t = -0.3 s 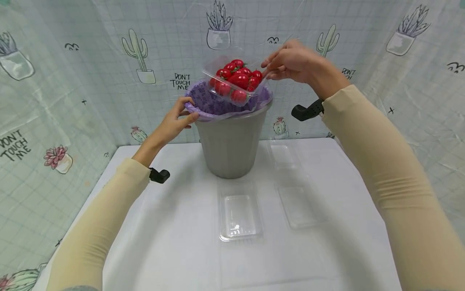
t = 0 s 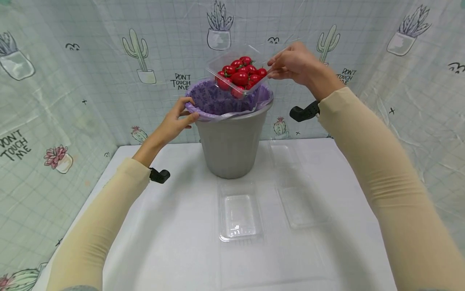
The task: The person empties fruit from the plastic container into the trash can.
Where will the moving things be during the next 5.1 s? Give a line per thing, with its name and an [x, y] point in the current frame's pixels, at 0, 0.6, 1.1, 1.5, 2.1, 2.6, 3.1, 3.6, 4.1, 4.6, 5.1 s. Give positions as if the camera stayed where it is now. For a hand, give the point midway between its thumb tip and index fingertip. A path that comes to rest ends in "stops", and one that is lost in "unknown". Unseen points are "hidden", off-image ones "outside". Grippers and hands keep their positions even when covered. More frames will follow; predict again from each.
right hand: [267, 65] [273, 61] stops

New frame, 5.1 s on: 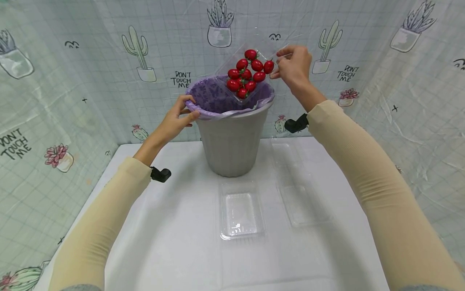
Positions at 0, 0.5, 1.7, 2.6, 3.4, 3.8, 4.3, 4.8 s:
bunch of red cherry tomatoes: [248, 74] [249, 74] [245, 75] [246, 74] [242, 81] stops

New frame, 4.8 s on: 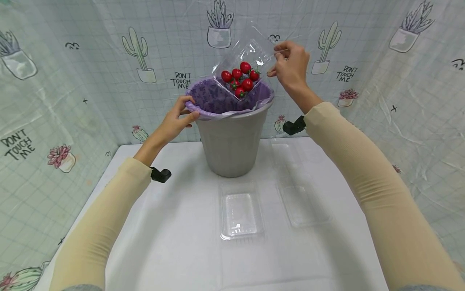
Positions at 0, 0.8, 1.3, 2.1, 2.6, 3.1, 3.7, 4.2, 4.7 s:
bunch of red cherry tomatoes: [241, 78] [241, 80] [240, 79] [240, 82] [238, 85] [239, 85] [239, 85] [241, 89] [241, 102]

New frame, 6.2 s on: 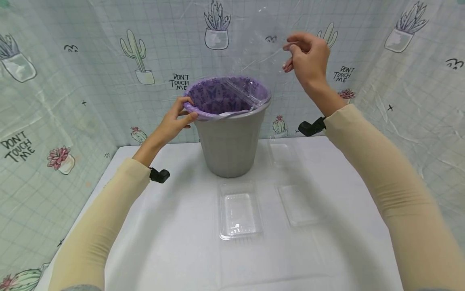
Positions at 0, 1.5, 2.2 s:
clear plastic container: [259, 58] [331, 165] [344, 194]
right hand: [287, 42] [337, 139] [340, 167]

